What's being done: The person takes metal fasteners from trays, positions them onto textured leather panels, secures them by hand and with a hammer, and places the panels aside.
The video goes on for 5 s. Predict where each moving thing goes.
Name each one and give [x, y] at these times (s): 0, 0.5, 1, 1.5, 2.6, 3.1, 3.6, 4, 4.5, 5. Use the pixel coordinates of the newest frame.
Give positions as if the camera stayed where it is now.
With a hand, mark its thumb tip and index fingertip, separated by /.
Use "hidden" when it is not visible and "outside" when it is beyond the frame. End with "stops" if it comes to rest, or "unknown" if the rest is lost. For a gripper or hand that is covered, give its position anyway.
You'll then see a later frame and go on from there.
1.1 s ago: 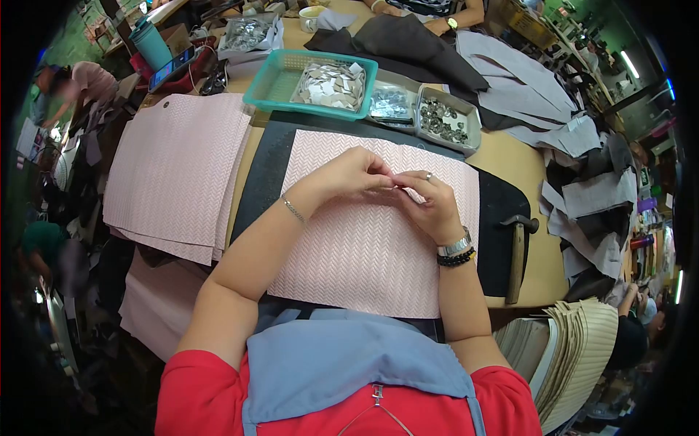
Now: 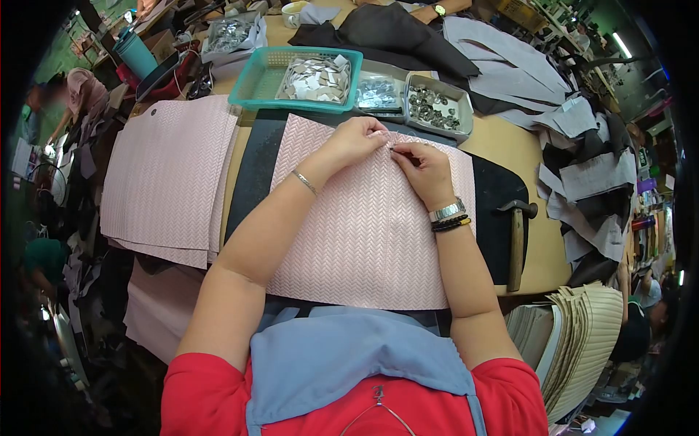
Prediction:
pink textured leather panel: [369, 220] [367, 221] [360, 241] [347, 241] [346, 241] [356, 243] [354, 242] [361, 248] stops
small white square backing piece: hidden hidden hidden hidden [320, 91] [372, 189] [373, 203] [383, 205] [381, 219] [377, 220]
left hand: [383, 140]/[381, 136] [382, 159]/[389, 155] [375, 228]/[372, 219] [377, 221]/[373, 217] [378, 221]/[373, 216] [367, 200]/[376, 184] [373, 213]/[377, 199] [374, 209]/[378, 198] [372, 217]/[376, 202] [371, 215]/[375, 207]
right hand: [395, 158]/[397, 149] [406, 163]/[404, 156] [398, 242]/[392, 232] [304, 99]/[318, 89] [316, 89]/[320, 86] [387, 199]/[386, 191] [382, 221]/[381, 208] [388, 214]/[394, 198] [387, 220]/[394, 208] [386, 216]/[385, 203]

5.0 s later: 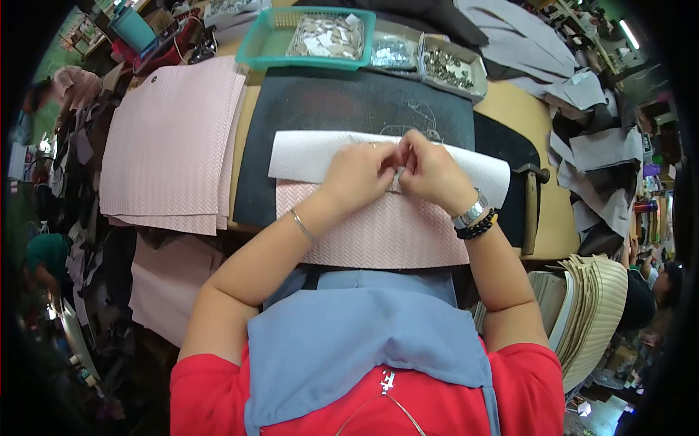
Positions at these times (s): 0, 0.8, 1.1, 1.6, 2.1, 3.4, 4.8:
wooden-handled hammer: [532, 203] [532, 203] [532, 203] [532, 203] [532, 203] [536, 193] [423, 182]
small metal washer: hidden hidden hidden [407, 43] [408, 58] hidden hidden
left hand: [392, 170]/[396, 162] [399, 176]/[393, 173] [400, 175]/[392, 172] [399, 175]/[392, 173] [398, 178]/[393, 172] [395, 178]/[394, 171] [395, 194]/[385, 120]
right hand: [408, 171]/[407, 157] [406, 56]/[409, 54] [399, 62]/[406, 59] [408, 47]/[410, 43] [411, 64]/[411, 61] [518, 220]/[528, 204] [465, 222]/[444, 182]

